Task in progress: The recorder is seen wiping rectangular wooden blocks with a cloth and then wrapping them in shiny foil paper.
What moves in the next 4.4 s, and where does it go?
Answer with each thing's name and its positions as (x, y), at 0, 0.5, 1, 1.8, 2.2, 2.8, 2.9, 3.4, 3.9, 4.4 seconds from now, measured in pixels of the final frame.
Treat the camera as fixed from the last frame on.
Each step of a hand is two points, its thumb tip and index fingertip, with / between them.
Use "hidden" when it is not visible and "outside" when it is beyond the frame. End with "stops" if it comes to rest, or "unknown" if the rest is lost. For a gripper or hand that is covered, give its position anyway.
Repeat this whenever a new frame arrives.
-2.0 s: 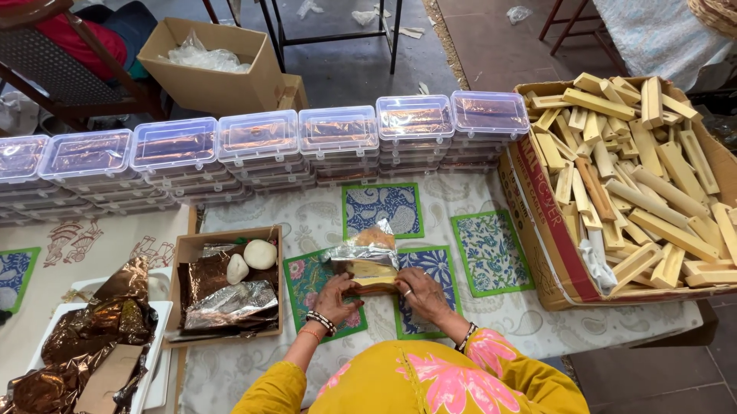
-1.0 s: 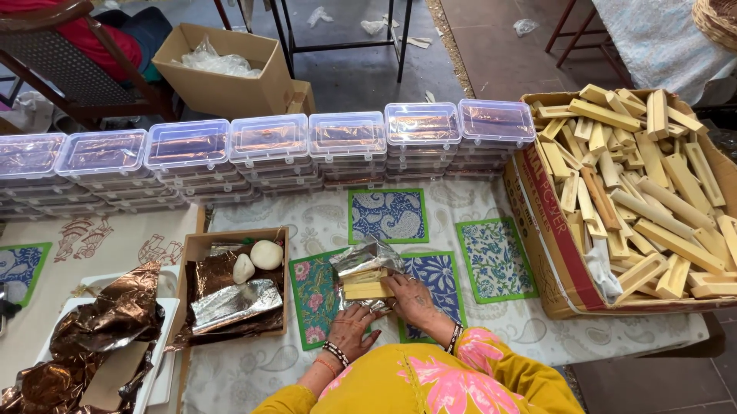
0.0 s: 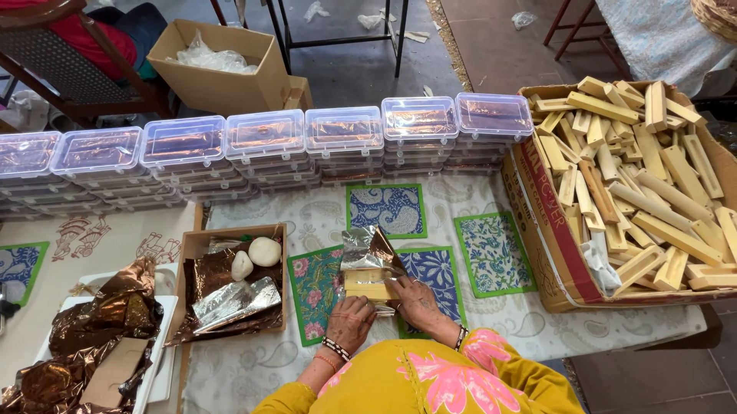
copper and silver foil sheet: (371, 260) (372, 256) (370, 257) (373, 249) (373, 245) stops
small stack of wooden blocks: (371, 291) (378, 292) (377, 291) (376, 276) stops
left hand: (375, 318)/(373, 311) (375, 304)/(377, 280) (375, 303)/(376, 279) (374, 287)/(376, 267) (381, 298)/(372, 265) (381, 297)/(372, 261) (378, 301)/(372, 262) (378, 304)/(372, 264) (377, 305)/(372, 263) (371, 297)/(363, 265)
right hand: (392, 305)/(388, 282) (392, 283)/(396, 266) (400, 250)/(405, 240) (405, 234)/(411, 232) (399, 270)/(400, 266) (413, 270)/(411, 264) (412, 270)/(408, 258) (412, 278)/(407, 267) (402, 269)/(402, 259) (391, 288)/(384, 270)

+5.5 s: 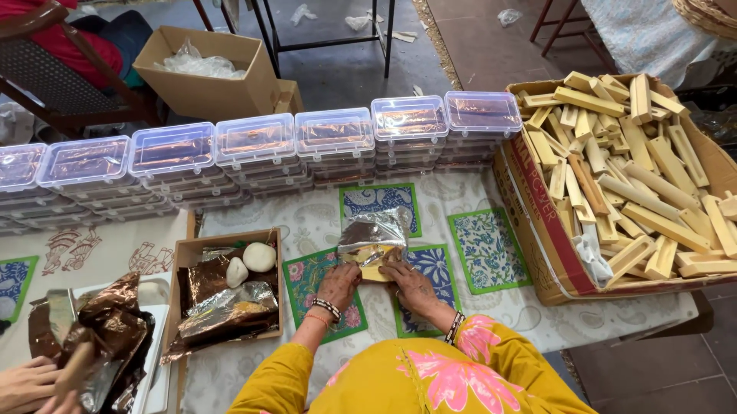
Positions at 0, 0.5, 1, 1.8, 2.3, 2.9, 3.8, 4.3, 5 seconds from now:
copper and silver foil sheet: (373, 239) (370, 240) (372, 249) (371, 248) (372, 250) (370, 251) (372, 250) (371, 252) (372, 257)
left hand: (355, 278)/(357, 274) (358, 287)/(353, 269) (347, 270)/(348, 265) (368, 281)/(371, 267) (368, 281)/(374, 264) (366, 283)/(369, 267) (362, 274)/(361, 265) stops
right hand: (393, 291)/(381, 268) (392, 280)/(383, 267) (397, 268)/(394, 262) (397, 264)/(396, 262) (408, 255)/(410, 248) (395, 282)/(384, 264) (392, 268)/(386, 260) (394, 262)/(395, 256) (394, 273)/(381, 261)

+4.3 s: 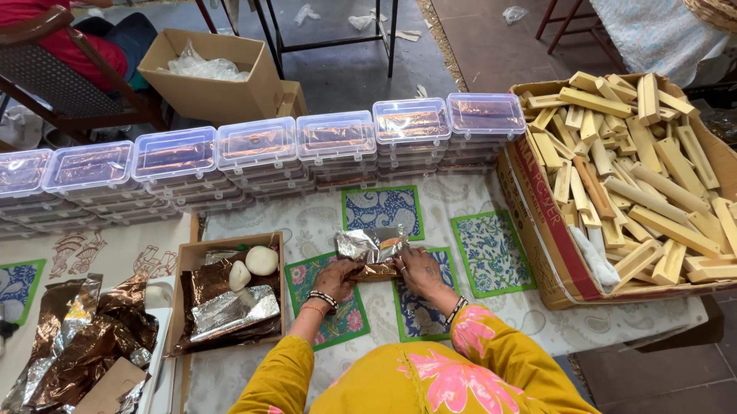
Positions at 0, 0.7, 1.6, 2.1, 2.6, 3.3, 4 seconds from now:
copper and silver foil sheet: (372, 253) (373, 258) (372, 259) (372, 272) stops
right hand: (395, 263)/(396, 257) (396, 274)/(382, 262) (388, 278)/(390, 260) (392, 273)/(392, 266) (391, 279)/(391, 259) (393, 270)/(391, 264) (399, 276)/(395, 258)

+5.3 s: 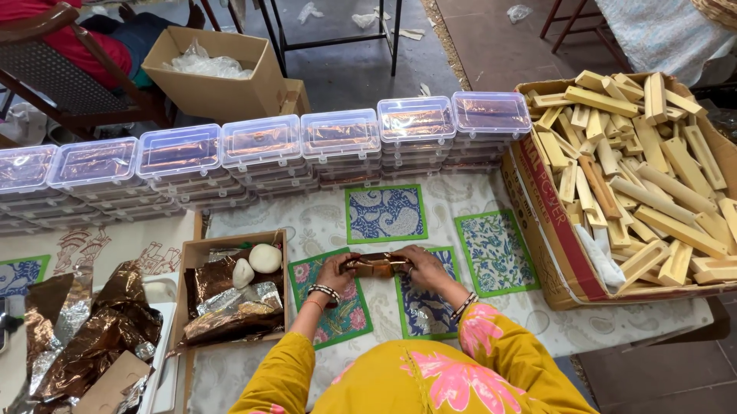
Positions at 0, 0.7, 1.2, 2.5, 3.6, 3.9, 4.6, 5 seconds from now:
copper and silver foil sheet: (377, 265) (376, 232) (379, 232) (389, 241) (499, 211) (500, 204) stops
left hand: (353, 273)/(357, 255) (360, 252)/(338, 198) (355, 242)/(352, 227) (358, 247)/(354, 234) (334, 290)/(339, 285) stops
right hand: (403, 268)/(394, 252) (420, 228)/(409, 227) (429, 228)/(414, 221) (424, 248)/(420, 227) (509, 219)/(507, 221) (514, 215)/(509, 215) (521, 234)/(518, 232) (502, 230)/(496, 228)

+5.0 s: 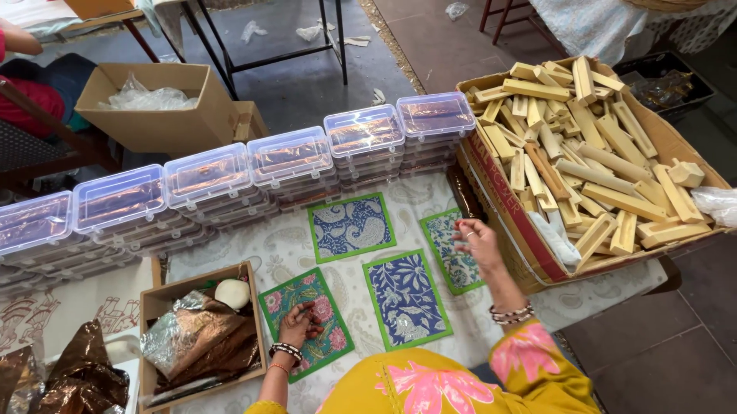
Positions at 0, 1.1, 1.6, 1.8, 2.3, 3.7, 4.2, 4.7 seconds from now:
bunch of grooved wooden blocks: (623, 232) hidden hidden hidden (606, 223) (487, 136) (489, 141) (497, 142)
right hand: (466, 226)/(460, 224) (591, 199)/(609, 187) (593, 205)/(630, 208) (591, 212)/(635, 209) (586, 219)/(617, 208) (476, 132)/(485, 122) (476, 132)/(478, 120) (497, 134)/(504, 133)

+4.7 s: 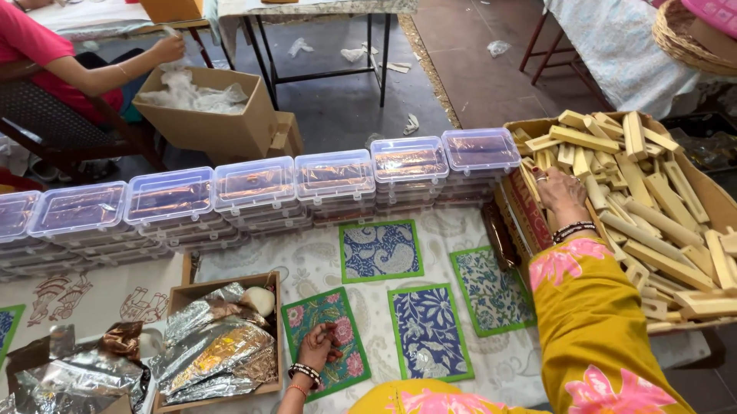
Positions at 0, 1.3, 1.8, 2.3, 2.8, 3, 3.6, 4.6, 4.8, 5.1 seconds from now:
bunch of grooved wooden blocks: (537, 184) (557, 201) (557, 201) (555, 203) (551, 186) (543, 182) (383, 299) stops
right hand: (538, 177)/(545, 176) (589, 225)/(606, 221) (585, 222)/(594, 224) (547, 222)/(579, 213) (563, 214)/(581, 204) (551, 214)/(566, 202) (406, 310)/(402, 293) (509, 282)/(512, 270) (586, 278)/(585, 274) (584, 294)/(590, 279)

